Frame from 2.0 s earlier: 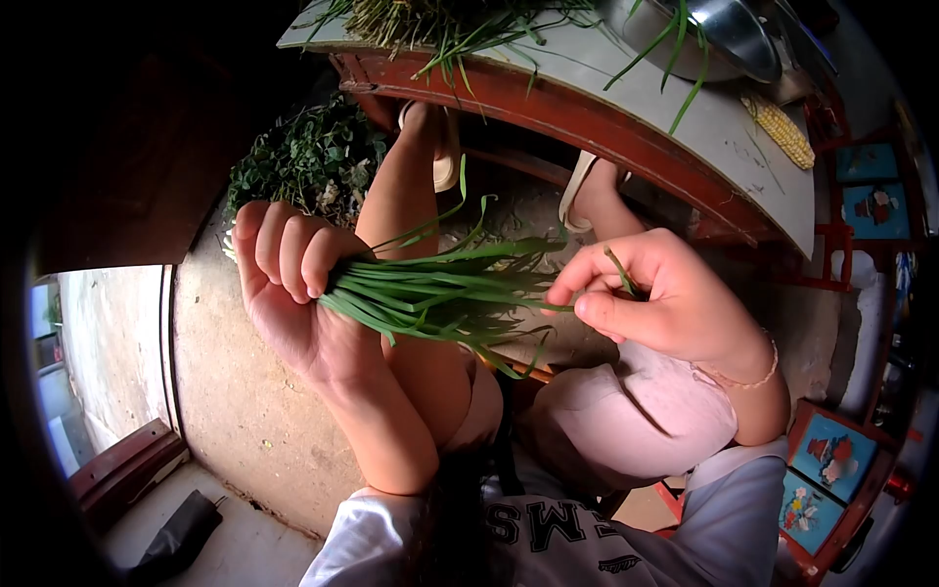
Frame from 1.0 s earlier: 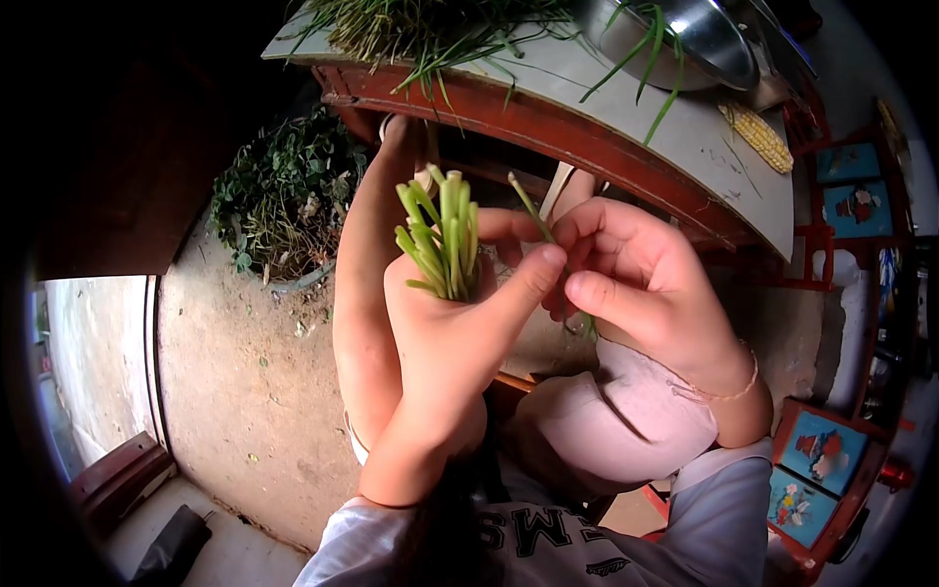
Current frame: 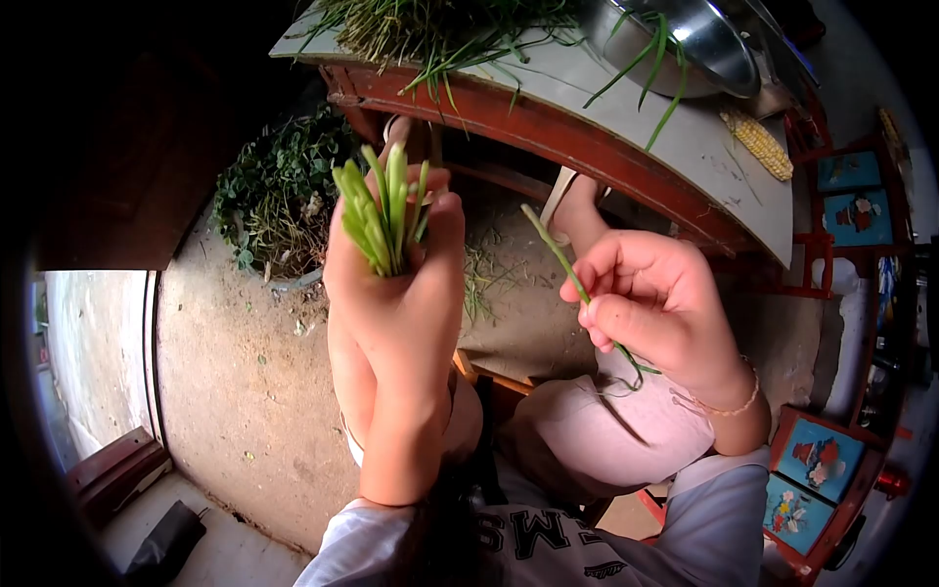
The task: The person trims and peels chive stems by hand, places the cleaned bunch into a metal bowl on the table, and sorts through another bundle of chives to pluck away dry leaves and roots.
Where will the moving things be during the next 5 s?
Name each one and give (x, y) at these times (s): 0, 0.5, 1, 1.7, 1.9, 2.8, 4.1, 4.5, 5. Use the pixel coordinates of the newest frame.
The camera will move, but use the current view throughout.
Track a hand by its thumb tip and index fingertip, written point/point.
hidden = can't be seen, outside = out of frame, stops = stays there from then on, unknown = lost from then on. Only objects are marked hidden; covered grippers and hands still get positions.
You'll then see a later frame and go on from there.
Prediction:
bunch of trimmed chives: (387, 247) (446, 284) (478, 292) (457, 298) (426, 283) (412, 275) (453, 255) (483, 252) (400, 273)
single chive stalk: (582, 293) (566, 276) (566, 265) (569, 273) (572, 274) (578, 266) (600, 257) (544, 245) hidden
left hand: (440, 200)/(430, 177) (555, 277)/(546, 261) (549, 269)/(560, 255) (520, 245)/(526, 258) (494, 233)/(499, 250) (508, 251)/(500, 234) (519, 211)/(534, 196) (512, 219)/(550, 230) (293, 193)/(315, 201)
right hand: (590, 314)/(576, 301) (562, 290)/(562, 285) (572, 285)/(571, 302) (581, 282)/(580, 304) (584, 284)/(584, 301) (583, 281)/(599, 287) (603, 250)/(591, 274) (565, 246)/(542, 254) (584, 242)/(527, 276)

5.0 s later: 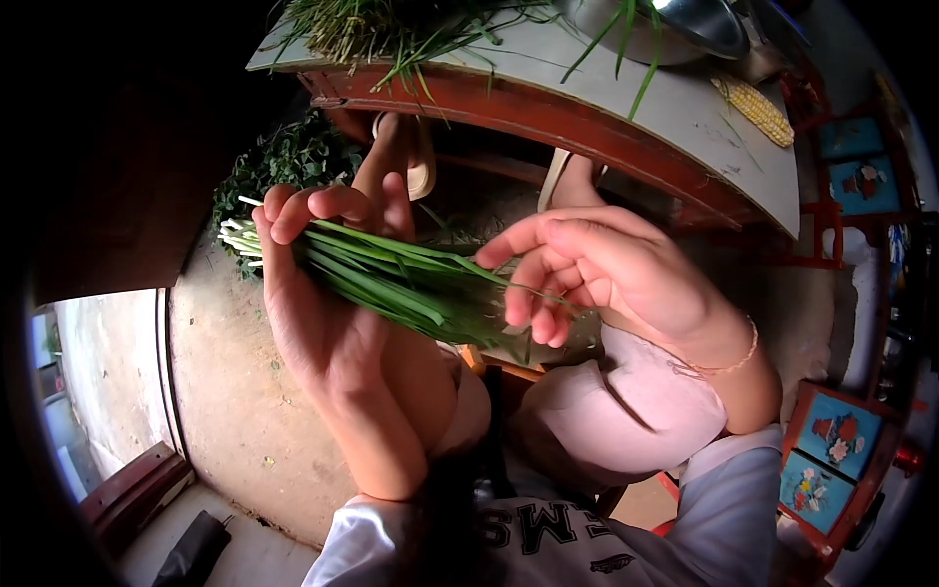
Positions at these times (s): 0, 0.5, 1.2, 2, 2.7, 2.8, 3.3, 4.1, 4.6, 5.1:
bunch of trimmed chives: (367, 270) (358, 292) (361, 310) (406, 309) (597, 181) (637, 184) (812, 129) (768, 128) (808, 138) (860, 211)
a few loose chive stalks: (627, 21) (627, 21) (627, 21) (627, 21) (627, 21) (627, 21) (627, 21) (573, 28) outside (863, 195)
left hand: (258, 204)/(274, 210) (237, 216)/(239, 215) (226, 230)/(224, 246) (270, 210)/(280, 230) (658, 167)/(684, 144) (713, 141)/(720, 154) outside (632, 29)/outside outside/(754, 12) unknown
right hand: (552, 221)/(499, 262) (557, 236)/(517, 276) (559, 309)/(534, 299) (625, 303)/(583, 318) (585, 289)/(571, 209) (618, 264)/(600, 201) (801, 140)/(800, 164) (762, 131)/(762, 145) (797, 121)/(796, 149) (848, 182)/(833, 168)

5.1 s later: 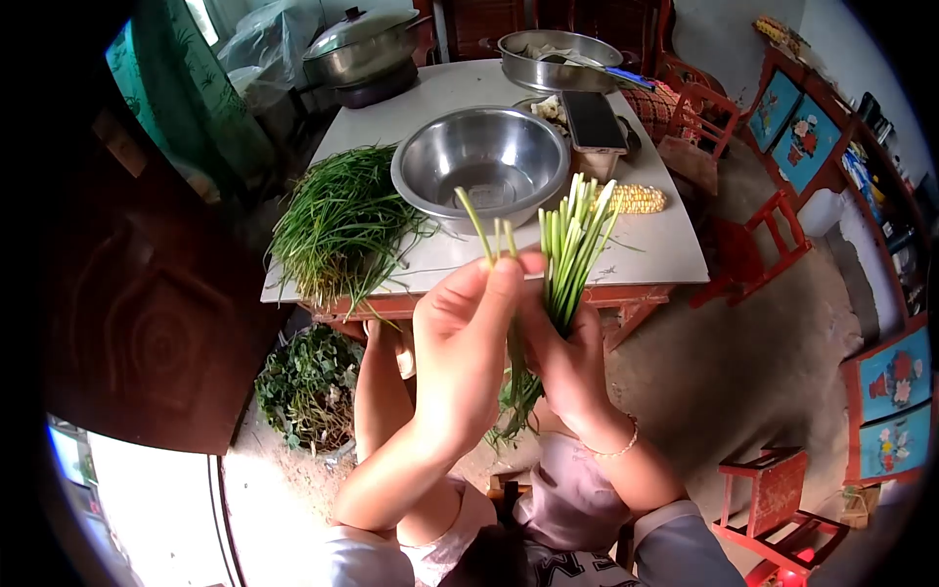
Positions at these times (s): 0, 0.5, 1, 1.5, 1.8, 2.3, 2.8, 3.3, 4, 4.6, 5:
bunch of trimmed chives: (559, 305) (535, 331) (535, 338) (504, 350) (466, 374) (469, 470) (471, 520) (464, 552) (449, 535) (440, 536) (419, 521)
left hand: (507, 263)/(534, 255) (510, 295)/(532, 283) (505, 322)/(516, 351) (538, 347)/(547, 344) (494, 347)/(507, 356) (476, 440)/(485, 446) (478, 498)/(485, 507) (469, 543)/(477, 544) (453, 522)/(459, 524) (451, 511)/(459, 516) (408, 497)/(439, 518)
right hand: (521, 305)/(511, 304) (499, 332)/(486, 346) (504, 342)/(501, 343) (487, 390)/(484, 394) (486, 430)/(484, 418) (416, 393)/(391, 401) (433, 446)/(416, 461) (437, 516)/(441, 531) (429, 504)/(417, 512) (431, 526)/(411, 510) (440, 512)/(418, 485)

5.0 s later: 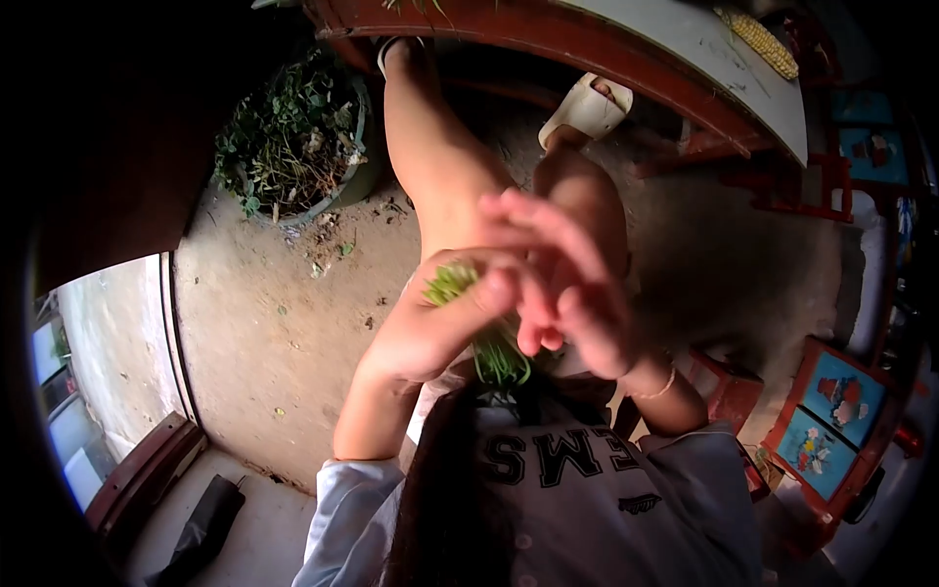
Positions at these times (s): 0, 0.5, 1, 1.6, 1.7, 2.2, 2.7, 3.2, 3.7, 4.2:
bunch of trimmed chives: (481, 323) (472, 263) (486, 256) (508, 221) (527, 183) hidden outside outside stops
left hand: (509, 265)/(535, 320) (431, 147)/(428, 116) (428, 129)/(487, 156) (463, 43)/(502, 60) outside/(521, 3) outside (498, 24)/(515, 24) (464, 52)/(470, 70) (418, 63)/(434, 80) (381, 78)/(397, 93)
right hand: (569, 309)/(502, 244) (505, 328)/(488, 325) (480, 318)/(473, 330) (531, 261)/(485, 270) (561, 234)/(515, 239) unknown

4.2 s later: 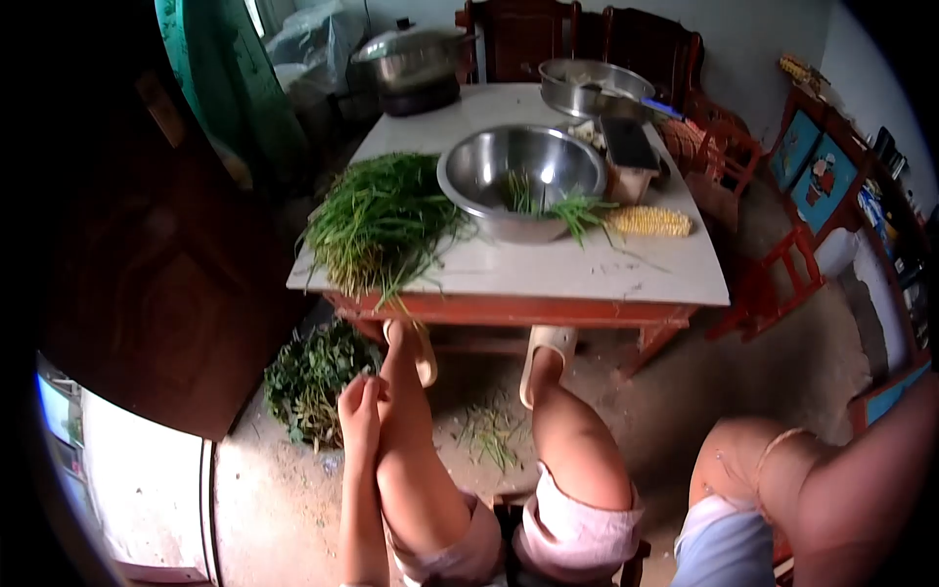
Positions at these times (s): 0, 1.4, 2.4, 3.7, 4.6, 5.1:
handful of untrimmed chives: hidden (325, 201) (330, 187) (322, 208) (324, 224) (323, 229)
left hand: (375, 379)/(385, 388) (377, 428)/(379, 426) (362, 438)/(362, 438) (368, 443)/(368, 442) (368, 442)/(369, 443) (316, 376)/(313, 374)

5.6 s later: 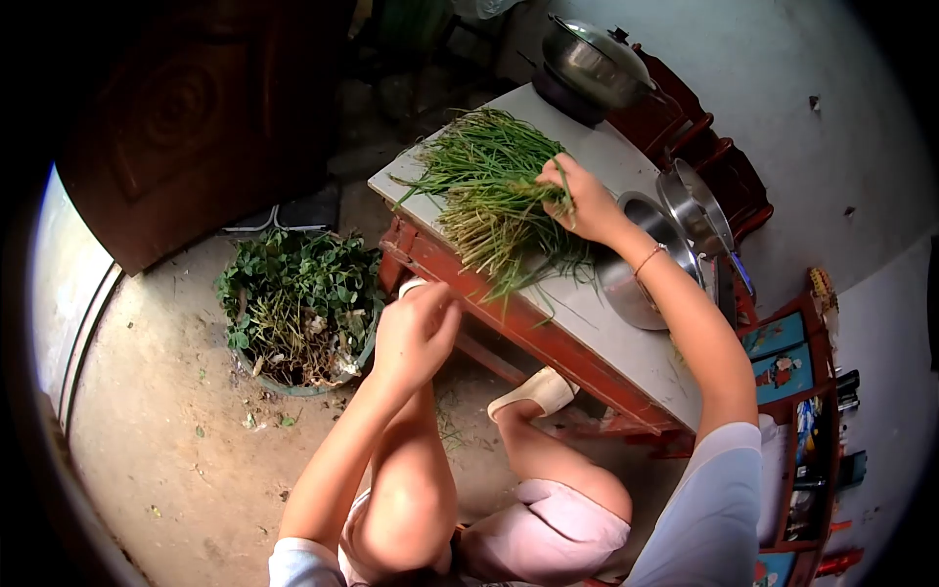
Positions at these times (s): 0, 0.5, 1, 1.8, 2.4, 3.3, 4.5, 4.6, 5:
handful of untrimmed chives: (534, 183) (545, 176) (549, 178) (551, 175) (540, 194) (620, 156) (808, 387) (788, 393) (704, 395)
left hand: (456, 309)/(454, 304) (490, 212)/(494, 201) (520, 190)/(502, 155) (503, 225)/(493, 180) (520, 207)/(510, 166) (530, 238)/(499, 180) (515, 249)/(508, 188) (515, 247)/(512, 188) (512, 242)/(512, 189)
right hand: (551, 208)/(539, 176) (546, 192)/(547, 180) (550, 203)/(550, 179) (561, 191)/(555, 173) (545, 223)/(540, 195) (668, 94)/(657, 92) (833, 372)/(827, 349) (802, 379)/(805, 357) (718, 392)/(712, 378)

